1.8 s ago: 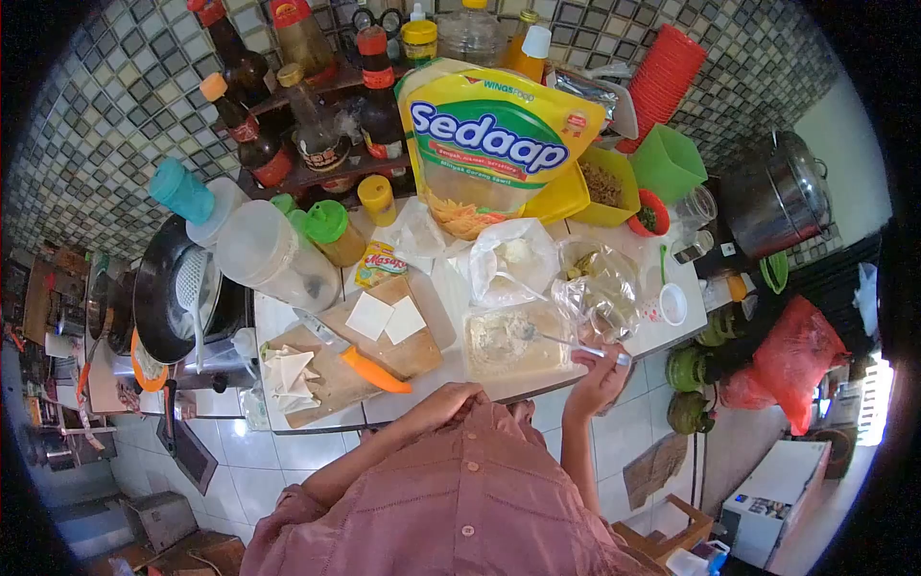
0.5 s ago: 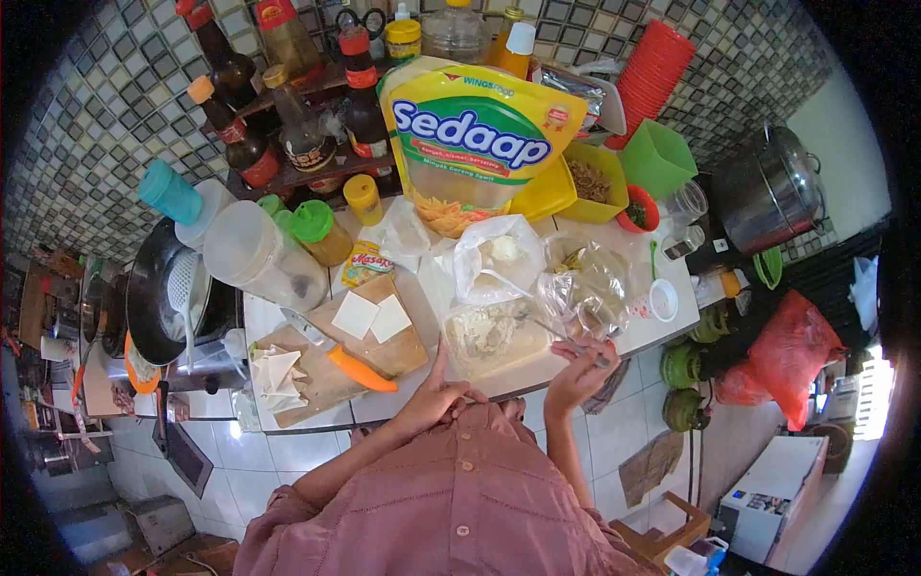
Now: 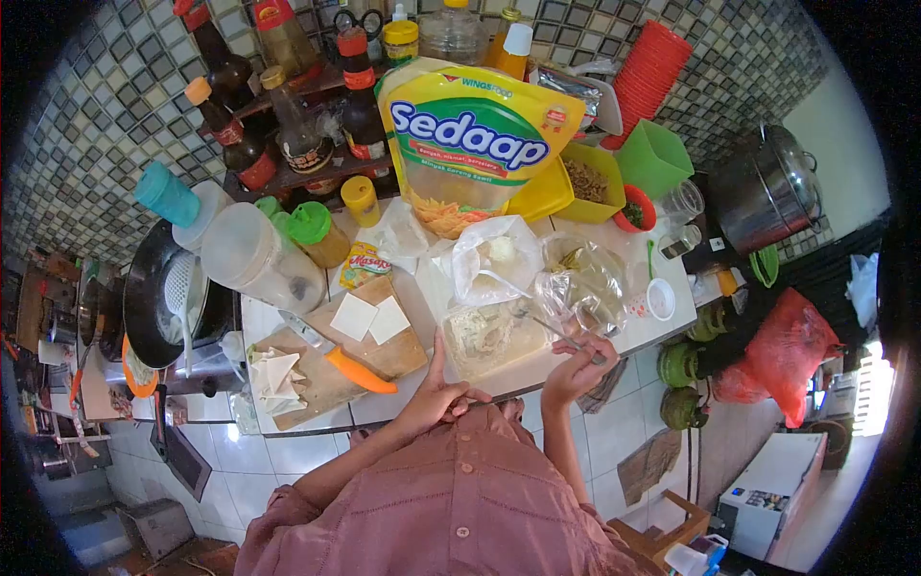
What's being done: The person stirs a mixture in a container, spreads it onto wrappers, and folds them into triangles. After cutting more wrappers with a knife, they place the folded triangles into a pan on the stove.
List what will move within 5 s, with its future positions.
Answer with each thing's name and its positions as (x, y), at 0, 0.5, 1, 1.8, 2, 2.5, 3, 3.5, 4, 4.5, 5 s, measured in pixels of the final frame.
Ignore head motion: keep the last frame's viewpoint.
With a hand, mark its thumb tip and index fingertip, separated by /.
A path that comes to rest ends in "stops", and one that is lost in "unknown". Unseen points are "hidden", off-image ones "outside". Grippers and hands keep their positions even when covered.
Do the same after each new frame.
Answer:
metal spoon: (554, 331) (509, 343) (524, 366) (546, 353) (519, 342) (516, 342) (504, 354) (565, 338) (522, 341) (550, 363) (536, 351)
right hand: (594, 345)/(597, 341) (549, 348)/(551, 345) (578, 374)/(570, 369) (577, 363)/(582, 351) (543, 364)/(540, 356) (545, 362)/(549, 356) (532, 369)/(531, 364) (594, 348)/(594, 345) (551, 351)/(553, 346) (561, 376)/(561, 375) (590, 330)/(580, 333)

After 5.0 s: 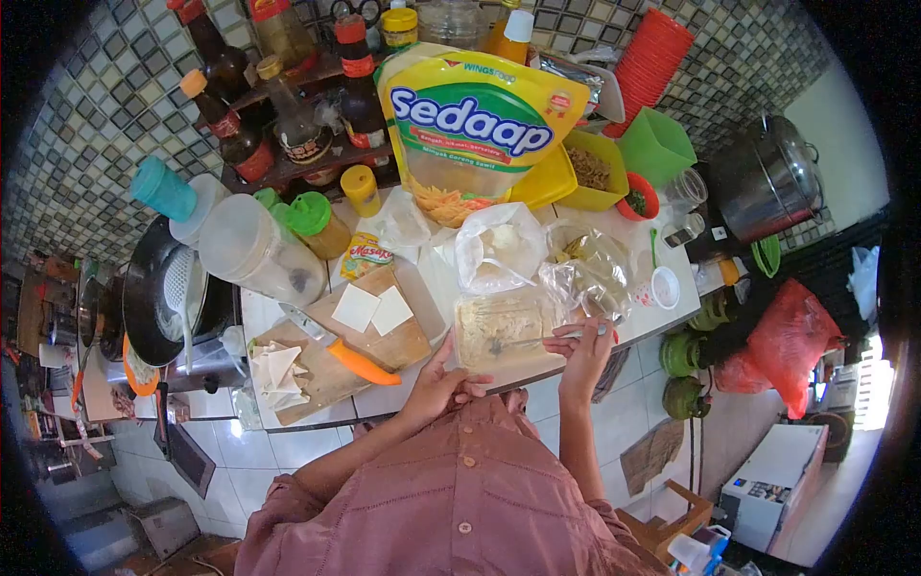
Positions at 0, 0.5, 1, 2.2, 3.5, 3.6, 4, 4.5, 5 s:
metal spoon: (541, 340) (544, 353) (556, 351) (555, 342) (512, 342) (490, 353) (521, 348) (487, 349) (486, 338)
right hand: (596, 319)/(586, 321) (600, 336)/(590, 337) (610, 338)/(602, 338) (611, 331)/(603, 331) (529, 371)/(523, 350) (512, 381)/(506, 357) (543, 373)/(536, 358) (512, 375)/(505, 359) (513, 363)/(503, 350)

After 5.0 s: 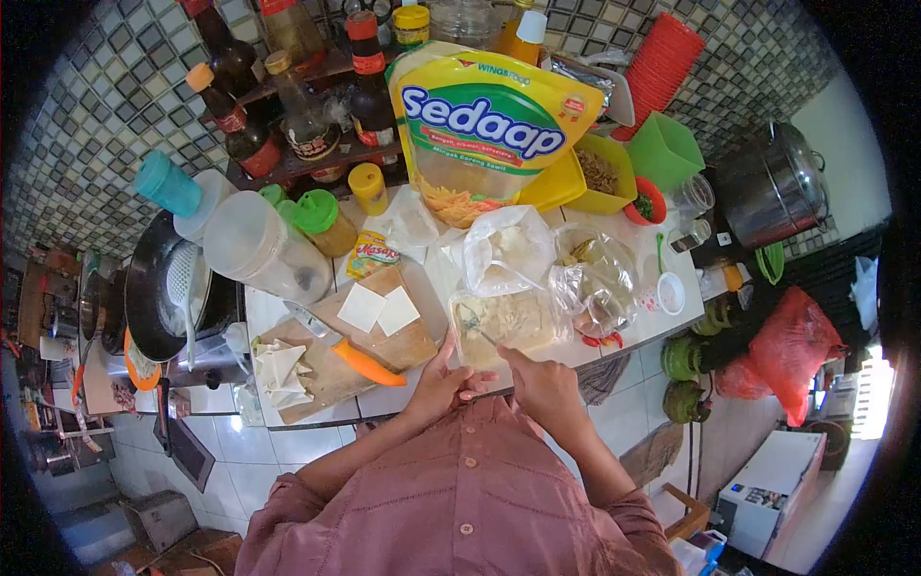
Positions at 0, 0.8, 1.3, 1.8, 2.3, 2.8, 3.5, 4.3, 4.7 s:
metal spoon: (492, 341) (493, 359) (519, 327) (519, 353) (529, 343) (561, 345) (522, 358) (552, 328) (521, 345)
right hand: (519, 367)/(509, 353) (509, 386)/(516, 375) (540, 355)/(536, 343) (543, 374)/(540, 368) (553, 363)/(551, 359) (579, 367)/(575, 363) (545, 370)/(542, 366) (573, 332)/(572, 333) (543, 351)/(551, 347)

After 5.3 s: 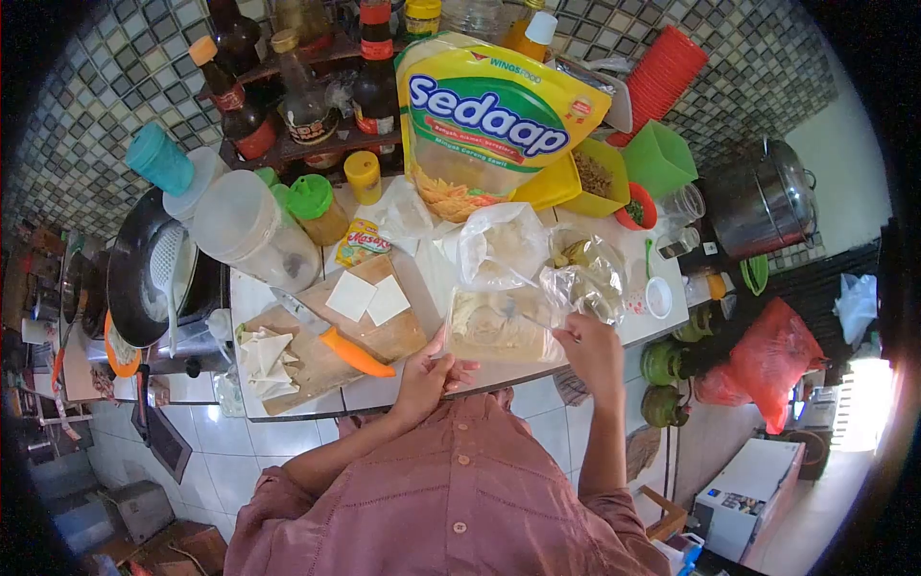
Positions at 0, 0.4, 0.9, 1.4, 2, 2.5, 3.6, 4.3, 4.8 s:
metal spoon: (541, 325) (533, 327) (527, 331) (535, 330) (551, 343) (510, 339) (508, 355) (510, 345) (508, 338)
right hand: (558, 332)/(570, 334) (543, 339)/(556, 339) (544, 337)/(558, 339) (551, 340)/(559, 346) (570, 354)/(575, 361) (524, 352)/(529, 362) (528, 366)/(537, 372) (531, 355)/(538, 362) (526, 352)/(535, 361)

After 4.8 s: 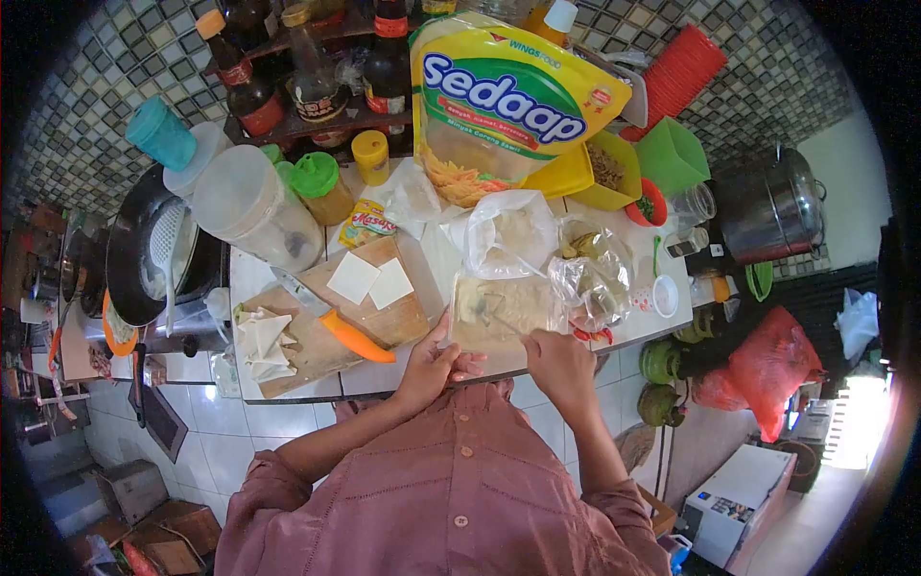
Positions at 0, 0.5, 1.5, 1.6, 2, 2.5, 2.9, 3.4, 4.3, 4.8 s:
metal spoon: (512, 328) (517, 318) (562, 323) (546, 324) (557, 339) (527, 316) (497, 331) (501, 345) (518, 343) (531, 339)
right hand: (531, 343)/(539, 353) (533, 328)/(539, 342) (575, 343)/(579, 340) (558, 345)/(561, 343) (574, 358)/(578, 359) (535, 352)/(541, 334) (522, 364)/(515, 336) (540, 373)/(532, 363) (545, 349)/(546, 348) (561, 360)/(559, 361)

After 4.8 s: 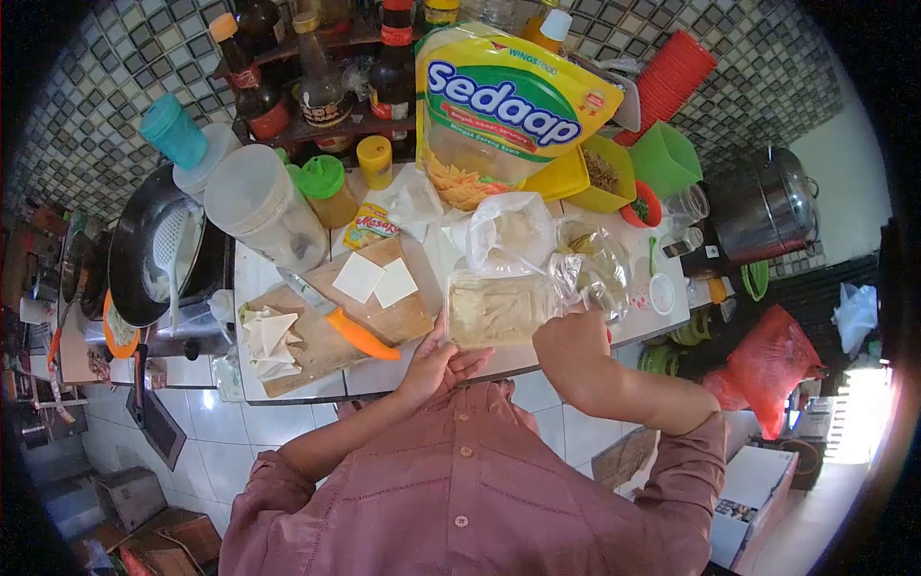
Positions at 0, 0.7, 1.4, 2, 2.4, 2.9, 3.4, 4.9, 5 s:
metal spoon: (532, 334) (549, 328) (554, 316) (552, 350) (568, 346) (541, 335) (545, 341) (564, 317) (561, 315)
left hand: (457, 346)/(448, 307) (459, 349)/(449, 305) (454, 348)/(447, 310) (458, 353)/(450, 312) (468, 357)/(457, 321) (457, 383)/(440, 355) (367, 308)/(359, 283) (355, 298)/(353, 287) (375, 298)/(371, 283)
right hand: (562, 352)/(561, 354) (570, 314)/(571, 313) (573, 327)/(574, 334) (571, 357)/(577, 364) (588, 354)/(589, 361) (568, 338)/(578, 315) (560, 346)/(553, 343) (596, 310)/(586, 311) (603, 308)/(594, 307)

